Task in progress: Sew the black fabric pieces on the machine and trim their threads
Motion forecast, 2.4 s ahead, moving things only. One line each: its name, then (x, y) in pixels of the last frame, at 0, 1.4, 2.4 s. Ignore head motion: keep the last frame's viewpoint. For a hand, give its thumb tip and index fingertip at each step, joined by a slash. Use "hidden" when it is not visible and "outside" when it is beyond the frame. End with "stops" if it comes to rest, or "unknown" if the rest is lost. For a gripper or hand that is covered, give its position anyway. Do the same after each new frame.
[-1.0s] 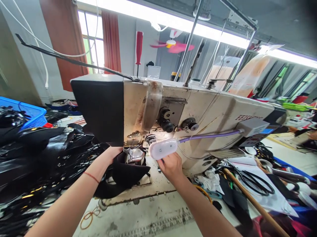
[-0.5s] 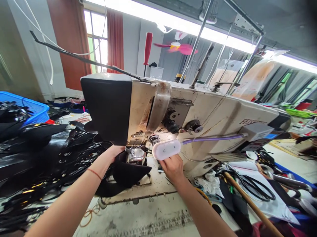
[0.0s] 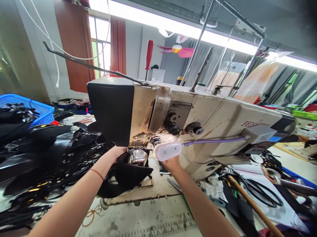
left hand: (133, 139)/(134, 143) (133, 153)/(134, 159) (134, 153)/(135, 157)
right hand: (160, 151)/(160, 154) (143, 170)/(136, 162) (144, 167)/(136, 163)

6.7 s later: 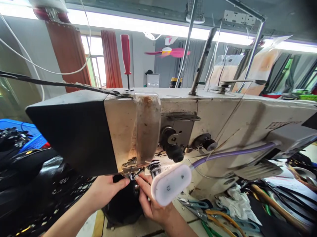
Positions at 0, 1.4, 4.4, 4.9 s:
left hand: (132, 177)/(134, 167) (130, 176)/(132, 170) (123, 166)/(125, 167) (92, 213)/(97, 209)
right hand: (142, 194)/(137, 179) (139, 203)/(137, 191) (138, 167)/(135, 166) (148, 175)/(147, 173)

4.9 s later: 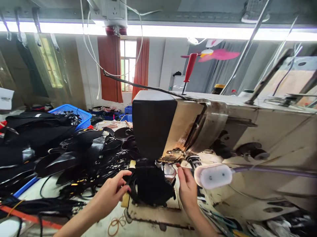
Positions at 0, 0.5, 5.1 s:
black fabric piece: (151, 186) (144, 182) (170, 185)
left hand: (130, 184)/(132, 183) (134, 169)/(134, 160) unknown
right hand: (175, 170)/(174, 169) (157, 191)/(152, 187) (173, 158)/(168, 157)

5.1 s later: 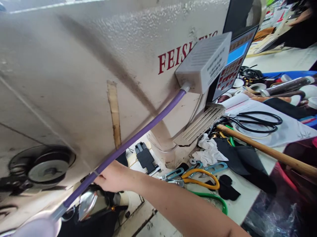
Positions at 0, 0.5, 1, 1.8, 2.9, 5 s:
black fabric piece: (97, 217) (94, 228) outside outside outside outside
right hand: (92, 176)/(84, 183) (97, 179)/(92, 190) (96, 181)/(92, 187) outside (80, 224)/(75, 217) (104, 219)/(103, 209)

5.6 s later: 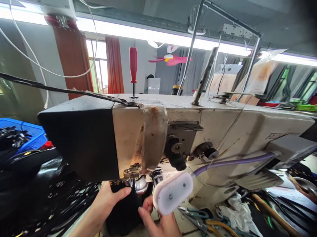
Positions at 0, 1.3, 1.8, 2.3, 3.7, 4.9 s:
black fabric piece: (124, 212) (125, 209) (123, 208) (127, 211) (128, 209) (131, 211)
right hand: (142, 207)/(144, 210) (148, 182)/(141, 177) unknown

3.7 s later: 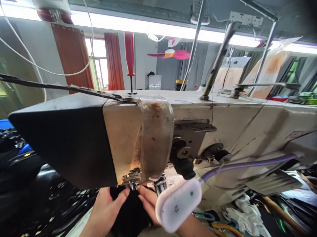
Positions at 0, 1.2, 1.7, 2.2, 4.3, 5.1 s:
black fabric piece: (130, 214) (132, 217) (131, 213) (132, 210) (127, 222) (129, 219)
left hand: (127, 185)/(124, 177) (132, 194)/(130, 181) (134, 195)/(128, 182) (132, 200)/(129, 182) (117, 171)/(117, 175) (131, 186)/(134, 191)

